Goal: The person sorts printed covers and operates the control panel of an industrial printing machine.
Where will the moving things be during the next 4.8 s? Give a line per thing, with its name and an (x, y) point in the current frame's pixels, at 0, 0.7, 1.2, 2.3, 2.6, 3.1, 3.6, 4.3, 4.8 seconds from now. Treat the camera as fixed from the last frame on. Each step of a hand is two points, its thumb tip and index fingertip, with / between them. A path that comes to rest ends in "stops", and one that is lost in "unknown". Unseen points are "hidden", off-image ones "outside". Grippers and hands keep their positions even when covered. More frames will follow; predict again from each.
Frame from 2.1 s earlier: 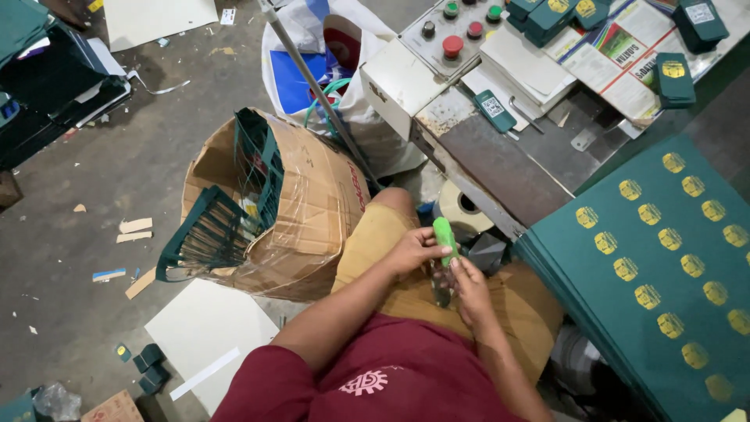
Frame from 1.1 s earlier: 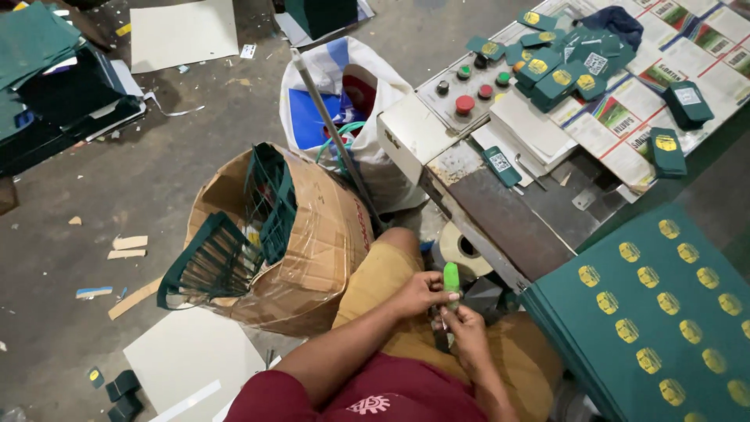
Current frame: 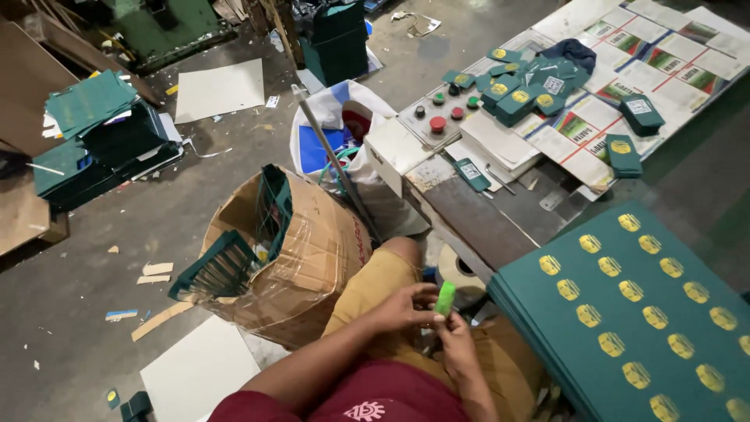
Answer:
green rolled snack in clear wrapper: (444, 302) (445, 320) (445, 322) (472, 358) (471, 347) (450, 318) (443, 317) (442, 315) (543, 291)
left hand: (437, 317)/(438, 288) (441, 220)/(429, 205) (448, 175)/(441, 177) (449, 172)/(438, 172) (447, 175)/(436, 175) (451, 179)/(443, 176) stops
right hand: (436, 315)/(432, 305) (436, 338)/(436, 315) (437, 342)/(436, 320) (460, 369)/(465, 343) (462, 358)/(465, 334) (444, 330)/(445, 309) (438, 330)/(439, 313) (436, 329)/(439, 312) (532, 312)/(535, 289)

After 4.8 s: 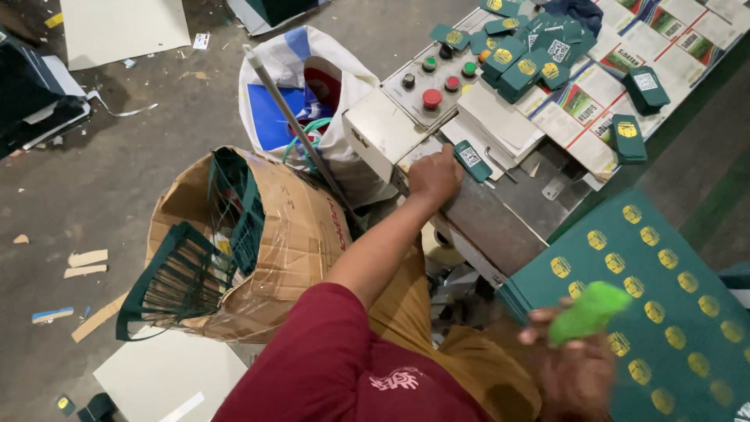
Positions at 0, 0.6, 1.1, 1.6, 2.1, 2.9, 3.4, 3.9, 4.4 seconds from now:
green rolled snack in clear wrapper: (586, 314) (688, 233) outside outside outside outside outside (700, 167) (673, 197)
right hand: (574, 337)/(577, 311) (716, 213)/(706, 206) outside outside outside outside outside (693, 182)/(701, 161) (670, 204)/(668, 194)

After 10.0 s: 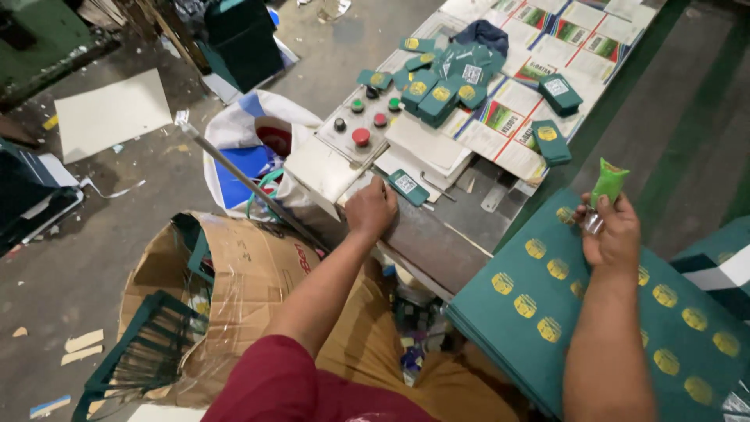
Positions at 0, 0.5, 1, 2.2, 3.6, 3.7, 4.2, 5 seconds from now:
green rolled snack in clear wrapper: (606, 186) (609, 184) (610, 188) (606, 186) (606, 185) (606, 187) (608, 185) (625, 184)
right hand: (602, 198)/(601, 189) (604, 197)/(603, 189) (607, 197)/(603, 190) (603, 196)/(601, 188) (602, 199)/(600, 190) (601, 197)/(600, 188) (602, 195)/(603, 185) (634, 194)/(618, 192)

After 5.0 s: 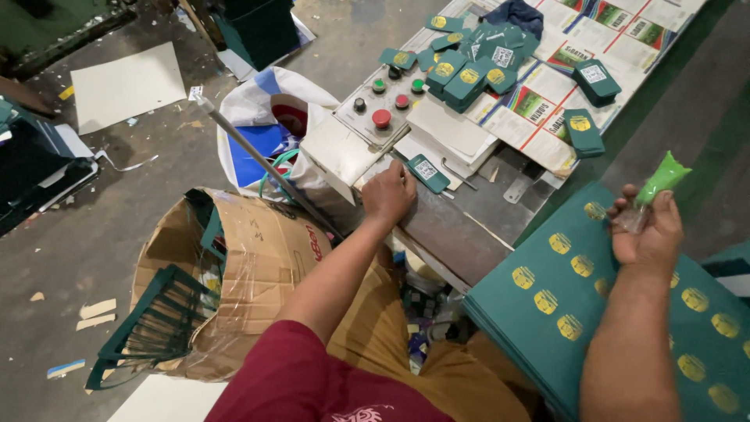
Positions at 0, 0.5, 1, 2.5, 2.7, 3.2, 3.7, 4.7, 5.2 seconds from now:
green rolled snack in clear wrapper: (660, 181) (657, 183) (658, 183) (654, 179) (641, 179) (651, 183) (660, 181) (657, 176) (653, 177)
left hand: (405, 172)/(398, 174) (407, 173)/(399, 174) (407, 173)/(399, 173) (327, 114)/(305, 104) (331, 120)/(314, 126) stops
right hand: (669, 192)/(650, 189) (671, 193)/(648, 191) (678, 192)/(647, 193) (653, 189)/(648, 186) (640, 194)/(638, 187) (634, 197)/(639, 189) (646, 195)/(649, 187) stops

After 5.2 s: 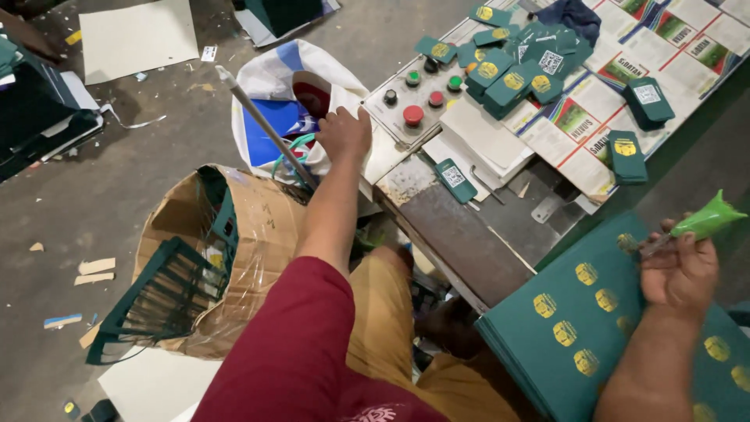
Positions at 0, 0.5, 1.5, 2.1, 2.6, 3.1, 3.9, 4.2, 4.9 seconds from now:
green rolled snack in clear wrapper: (702, 220) (701, 219) (694, 221) (684, 216) (681, 215) (680, 214) (688, 221) (686, 218) (747, 208)
right hand: (686, 236)/(686, 228) (684, 235)/(685, 226) (680, 234)/(680, 226) (672, 230)/(672, 222) (668, 231)/(668, 217) (666, 228)/(667, 222) (672, 234)/(676, 231) (680, 235)/(679, 222) (719, 233)/(728, 222)

